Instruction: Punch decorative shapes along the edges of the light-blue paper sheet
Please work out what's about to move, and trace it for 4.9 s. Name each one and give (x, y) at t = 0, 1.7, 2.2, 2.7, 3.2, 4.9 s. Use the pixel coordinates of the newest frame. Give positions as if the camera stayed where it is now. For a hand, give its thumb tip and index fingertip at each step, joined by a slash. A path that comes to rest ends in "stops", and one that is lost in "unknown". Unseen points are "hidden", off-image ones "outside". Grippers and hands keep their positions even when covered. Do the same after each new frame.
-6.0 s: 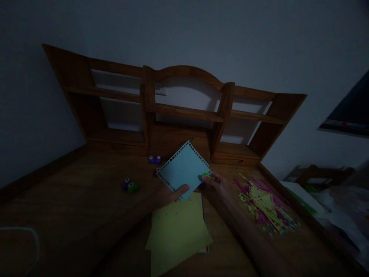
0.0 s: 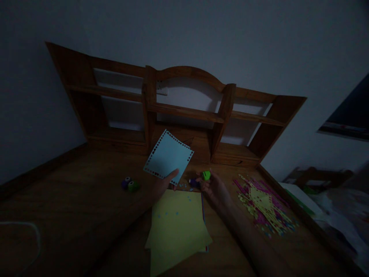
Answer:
light-blue paper sheet: (169, 157) hidden (180, 161) (180, 159) (176, 157) hidden
green craft punch: (206, 176) hidden hidden hidden hidden (216, 177)
purple craft punch: hidden (201, 183) (201, 184) (203, 178) (205, 173) (197, 180)
right hand: (210, 171)/(202, 174) (214, 175)/(214, 174) (204, 182)/(202, 176) unknown

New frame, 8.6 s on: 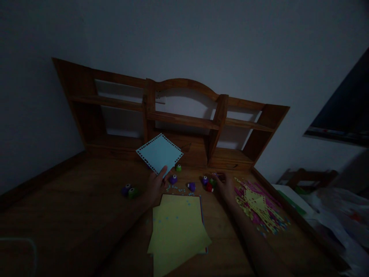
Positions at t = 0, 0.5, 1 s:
light-blue paper sheet: (160, 154) (172, 158) (173, 162)
purple craft punch: (205, 180) (203, 180) (208, 173)
left hand: (168, 168)/(170, 175) (175, 173)/(174, 182) (181, 177)/(182, 177)
right hand: (215, 175)/(216, 174) (202, 181)/(205, 173) (209, 177)/(208, 173)

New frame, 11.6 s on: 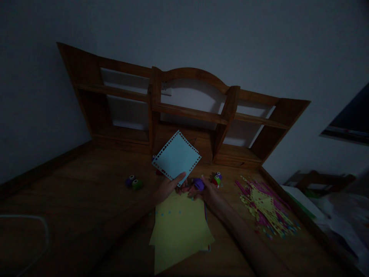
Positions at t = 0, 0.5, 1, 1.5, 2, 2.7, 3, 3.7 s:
light-blue paper sheet: hidden (177, 158) (180, 159) (187, 164) (194, 159) (197, 158) stops
purple craft punch: (198, 185) (203, 180) (208, 187) (209, 185) (215, 183) stops
right hand: (203, 176)/(193, 189) (207, 173)/(198, 180) (204, 178)/(207, 185) (196, 183)/(198, 185) (203, 177)/(205, 180) stops

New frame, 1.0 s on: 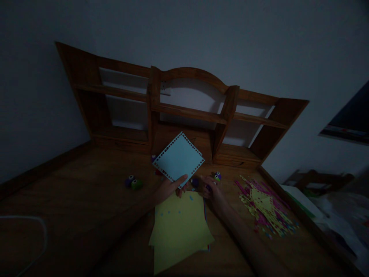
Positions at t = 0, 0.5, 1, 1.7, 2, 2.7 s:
light-blue paper sheet: (179, 159) (187, 164) (193, 159) (196, 158) stops
purple craft punch: (208, 187) (209, 185) (214, 182) stops
left hand: (187, 176)/(186, 187) (190, 182)/(189, 191) (190, 182)/(187, 190) (189, 180)/(189, 182) (188, 178)/(188, 177) (188, 179)/(188, 177)
right hand: (204, 178)/(206, 185) (196, 183)/(198, 185) (202, 177)/(204, 180) stops

